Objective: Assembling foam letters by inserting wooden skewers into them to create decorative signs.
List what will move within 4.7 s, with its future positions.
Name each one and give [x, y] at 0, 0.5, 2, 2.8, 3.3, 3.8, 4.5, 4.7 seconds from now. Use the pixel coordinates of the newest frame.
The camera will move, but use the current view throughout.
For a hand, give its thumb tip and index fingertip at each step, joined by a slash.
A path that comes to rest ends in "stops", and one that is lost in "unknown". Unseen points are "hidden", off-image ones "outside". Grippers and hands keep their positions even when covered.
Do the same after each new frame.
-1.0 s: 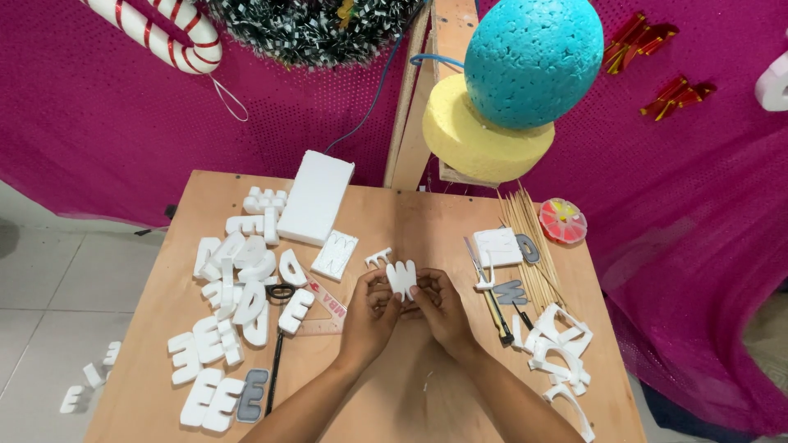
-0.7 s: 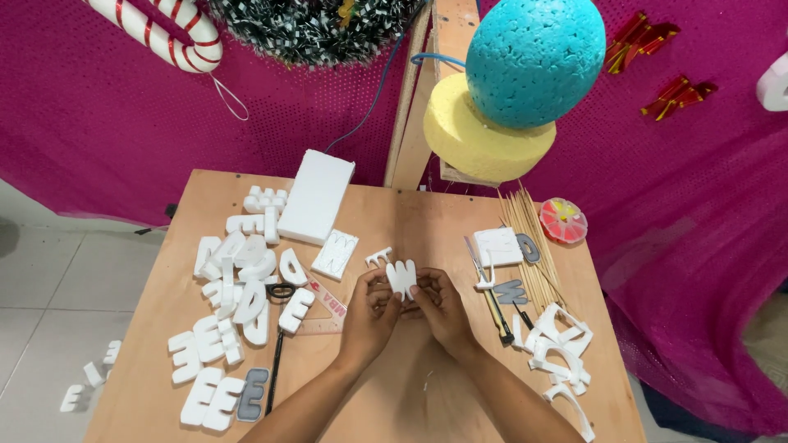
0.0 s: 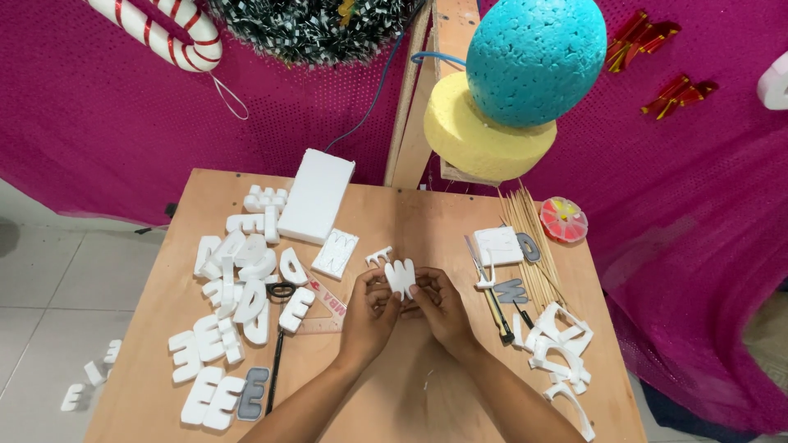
white foam letter W: [400, 277] [394, 282] [417, 307] [418, 320] [416, 310] [419, 307] [419, 300] [433, 294]
left hand: [398, 294]/[386, 271] [390, 299]/[377, 277] [397, 317]/[399, 296] [403, 319]/[403, 302] [404, 325]/[399, 305] [410, 330]/[401, 302] [415, 338]/[417, 317] [395, 323]/[398, 305]
right hand: [413, 288]/[412, 275] [406, 297]/[407, 278] [425, 318]/[425, 292] [425, 331]/[421, 302] [417, 329]/[429, 286] [418, 331]/[428, 287] [421, 318]/[422, 294] [440, 305]/[434, 290]

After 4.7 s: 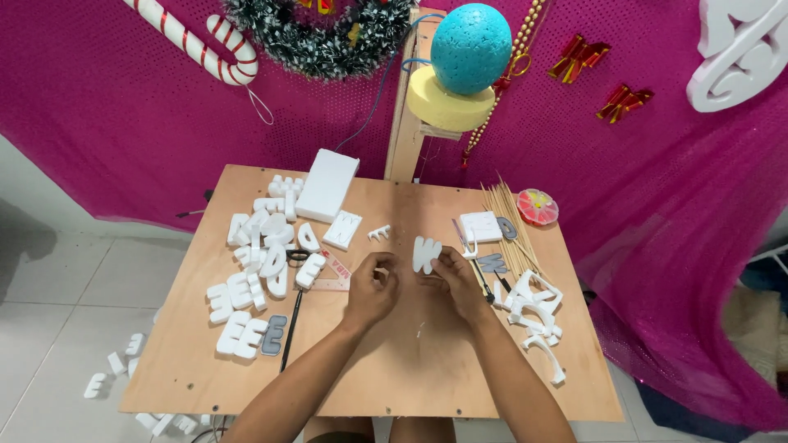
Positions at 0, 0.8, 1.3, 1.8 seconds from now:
white foam letter W: [426, 253] [416, 263] [415, 261] [408, 267]
left hand: [394, 272]/[397, 258] [403, 274]/[400, 260] [399, 282]/[400, 254] [391, 276]/[384, 245]
right hand: [431, 261]/[427, 251] [427, 272]/[419, 259] [416, 280]/[423, 253] [400, 284]/[420, 254]

